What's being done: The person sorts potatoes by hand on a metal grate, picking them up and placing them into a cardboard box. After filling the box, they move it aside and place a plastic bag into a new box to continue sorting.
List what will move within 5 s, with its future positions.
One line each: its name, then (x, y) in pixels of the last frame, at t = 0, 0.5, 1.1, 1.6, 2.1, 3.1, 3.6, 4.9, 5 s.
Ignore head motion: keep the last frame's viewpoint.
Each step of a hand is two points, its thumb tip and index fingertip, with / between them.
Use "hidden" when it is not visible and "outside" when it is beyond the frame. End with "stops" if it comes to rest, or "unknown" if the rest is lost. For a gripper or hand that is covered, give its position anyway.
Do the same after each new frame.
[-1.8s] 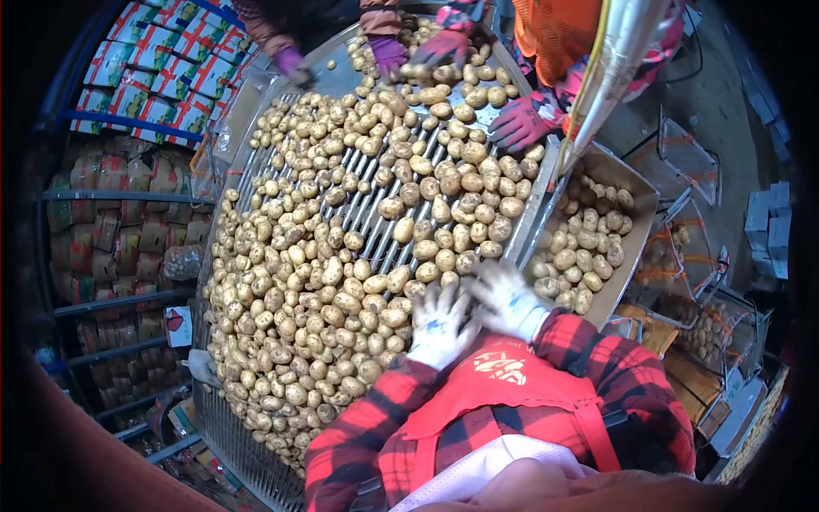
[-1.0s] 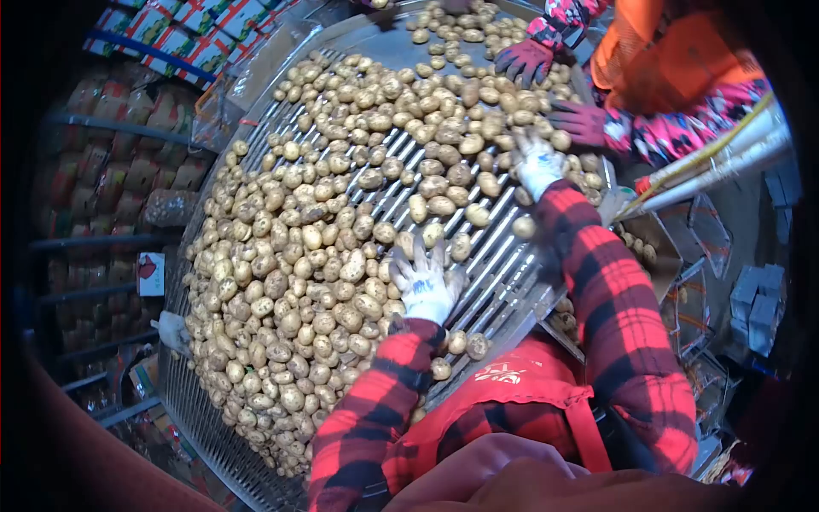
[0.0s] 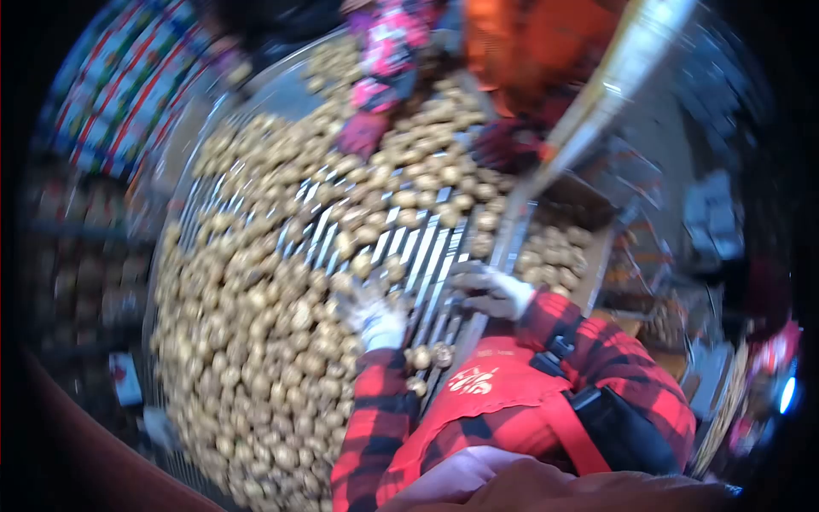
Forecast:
small yellow potato: (429, 242) (548, 281) (645, 189) hidden hidden hidden hidden hidden hidden
left hand: (402, 296)/(373, 274) (396, 294)/(364, 272) (412, 308)/(377, 283) (379, 273)/(372, 244) (341, 399)/(314, 394) (342, 315)/(306, 313) (430, 351)/(418, 323) (356, 340)/(357, 323) (336, 361)/(312, 344)
right hand: (467, 296)/(451, 270) (561, 269)/(541, 262) (633, 202)/(628, 200) (403, 311)/(382, 278) (365, 186)/(344, 176) (341, 273)/(320, 248) (434, 338)/(415, 312) (382, 406)/(358, 370) (394, 381)/(370, 361)

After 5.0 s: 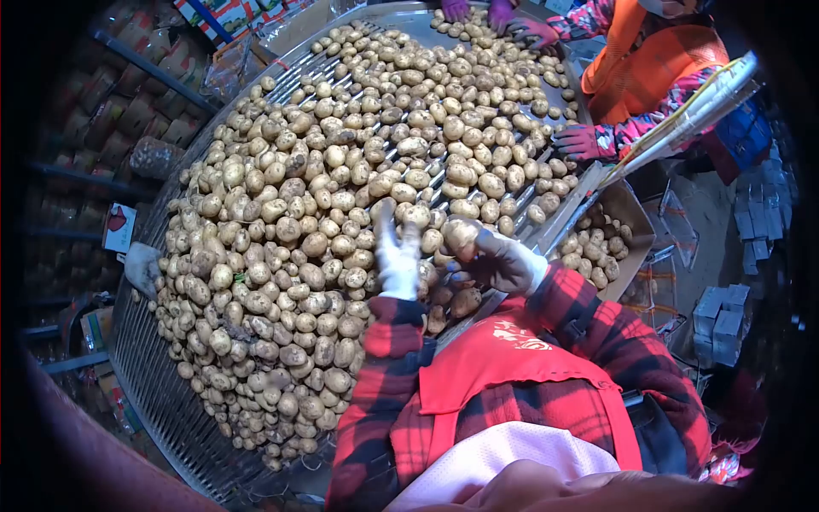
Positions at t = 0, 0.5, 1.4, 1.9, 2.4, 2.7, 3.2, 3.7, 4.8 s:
round yellow potato: (459, 237) (470, 263) (507, 174) hidden hidden hidden hidden hidden hidden
large yellow potato: hidden hidden (404, 264) (401, 278) (485, 252) (546, 239) (555, 243) (614, 293) hidden
oval yellow potato: hidden hidden hidden (424, 223) (594, 226) hidden hidden hidden hidden
left hand: (412, 221)/(391, 202) (459, 264)/(460, 246) (376, 260)/(393, 243) (378, 266)/(398, 251) (456, 234)/(478, 228) (497, 220)/(518, 207) (530, 232)/(537, 213) (530, 292)/(537, 270) (471, 262)/(457, 229)
right hand: (477, 243)/(449, 229) (496, 271)/(470, 256) (514, 162)/(500, 166) (423, 235)/(413, 213) (587, 235)/(577, 228) (566, 242)/(541, 216) (572, 242)/(549, 221) (618, 290)/(614, 278) (492, 113)/(492, 94)

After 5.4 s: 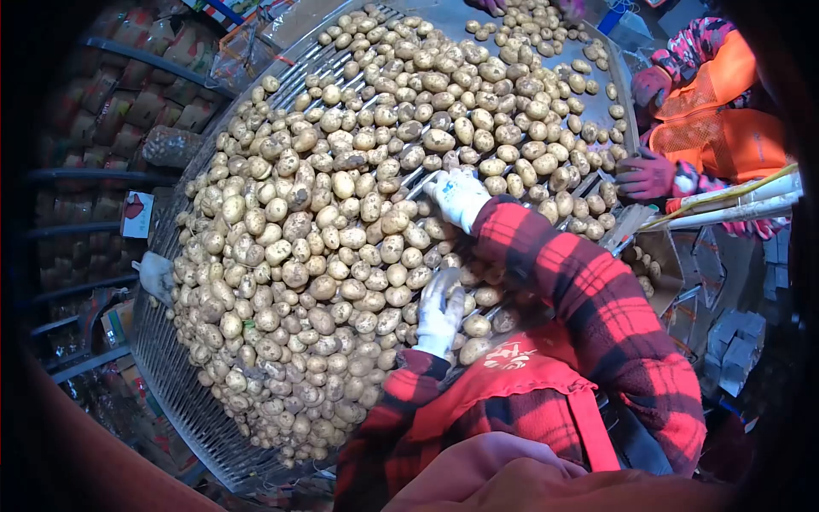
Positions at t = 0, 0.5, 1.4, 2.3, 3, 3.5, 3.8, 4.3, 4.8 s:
dirt-spotted oblong potato: (452, 284) (420, 273) (477, 291) (690, 330) hidden hidden hidden hidden hidden
yellow potato: hidden (438, 123) (630, 294) hidden hidden hidden hidden hidden hidden
left hand: (461, 291)/(453, 270) (396, 268)/(416, 251) (462, 289)/(464, 263) (530, 341)/(546, 304) (492, 275)/(494, 256) (492, 208)/(480, 171) (489, 201)/(475, 167) (497, 221)/(483, 183) (518, 276)/(511, 237)
right hand: (438, 199)/(436, 194) (429, 144)/(426, 132) (645, 280)/(640, 270) (693, 327)/(691, 323) (527, 199)/(531, 169) (522, 95)/(523, 81) (550, 124)/(552, 103) (548, 293)/(545, 272) (542, 276)/(544, 244)

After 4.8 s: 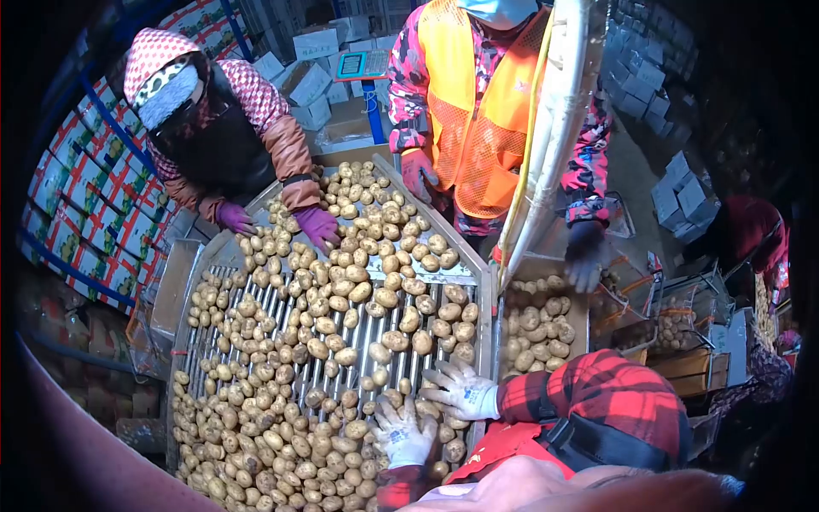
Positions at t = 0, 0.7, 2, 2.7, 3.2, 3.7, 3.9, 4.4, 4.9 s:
left hand: (431, 418)/(405, 396) (425, 403)/(396, 384) (410, 421)/(375, 405) (422, 427)/(375, 406) (411, 420)/(384, 399) (344, 408)/(326, 394) (342, 433)/(324, 421) (335, 459)/(310, 458) (429, 427)/(409, 413)
right hand: (445, 406)/(424, 388) (389, 336)/(371, 314) (410, 414)/(389, 393) (427, 410)/(401, 389) (414, 414)/(388, 395) (341, 385)/(320, 370) (332, 334)/(308, 328) (432, 416)/(411, 409) (448, 424)/(429, 414)

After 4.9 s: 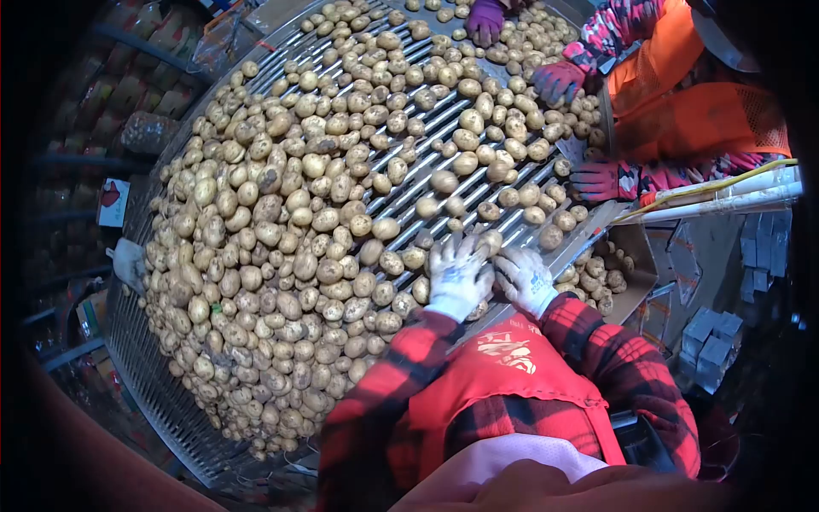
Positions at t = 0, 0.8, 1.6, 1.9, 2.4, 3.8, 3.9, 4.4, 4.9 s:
handful of small potatoes: hidden hidden (418, 251) (422, 277) (428, 297) (408, 324) (402, 325) (402, 310) (402, 303)
left hand: (483, 270)/(479, 242) (404, 292)/(382, 264) (415, 238)/(423, 217) (421, 263)/(426, 235) (436, 276)/(438, 259) (408, 297)/(413, 279) (402, 298)/(407, 279) (409, 292)/(410, 270) (406, 285)/(409, 262)
right hand: (498, 282)/(494, 259) (535, 238)/(535, 219) (421, 185)/(410, 170) (411, 145)/(404, 142) (451, 273)/(442, 249) (462, 207)/(451, 188) (450, 184)/(437, 164) (400, 172)/(390, 160) (406, 164)/(393, 151)

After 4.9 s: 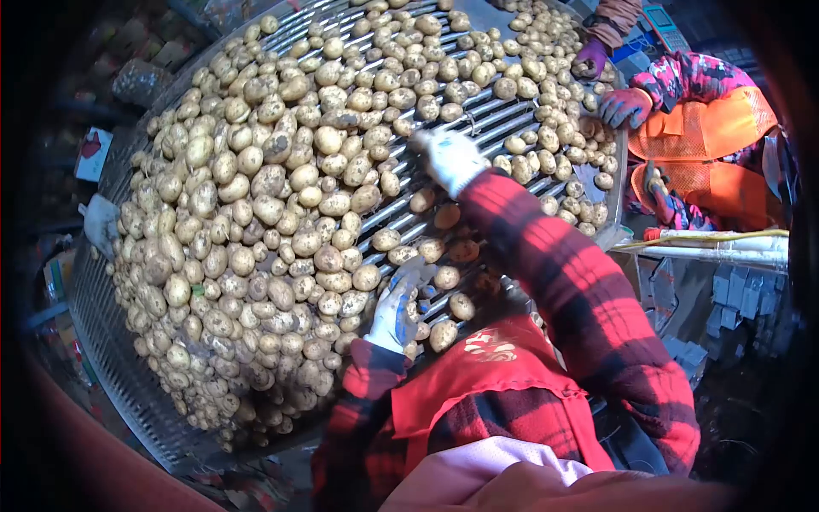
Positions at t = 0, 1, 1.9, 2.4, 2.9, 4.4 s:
handful of small potatoes: (411, 305) (423, 268) (380, 288) (370, 307) (350, 330) (488, 356)
left hand: (417, 286)/(422, 262) (403, 240)/(426, 232) (350, 279)/(376, 263) (340, 294)/(366, 277) (319, 317)/(341, 315) (486, 342)/(495, 341)
right hand: (431, 157)/(420, 140) (478, 170)/(471, 154) (358, 211)/(345, 190) (371, 187)/(370, 186) (346, 291)/(338, 274) (552, 358)/(542, 334)

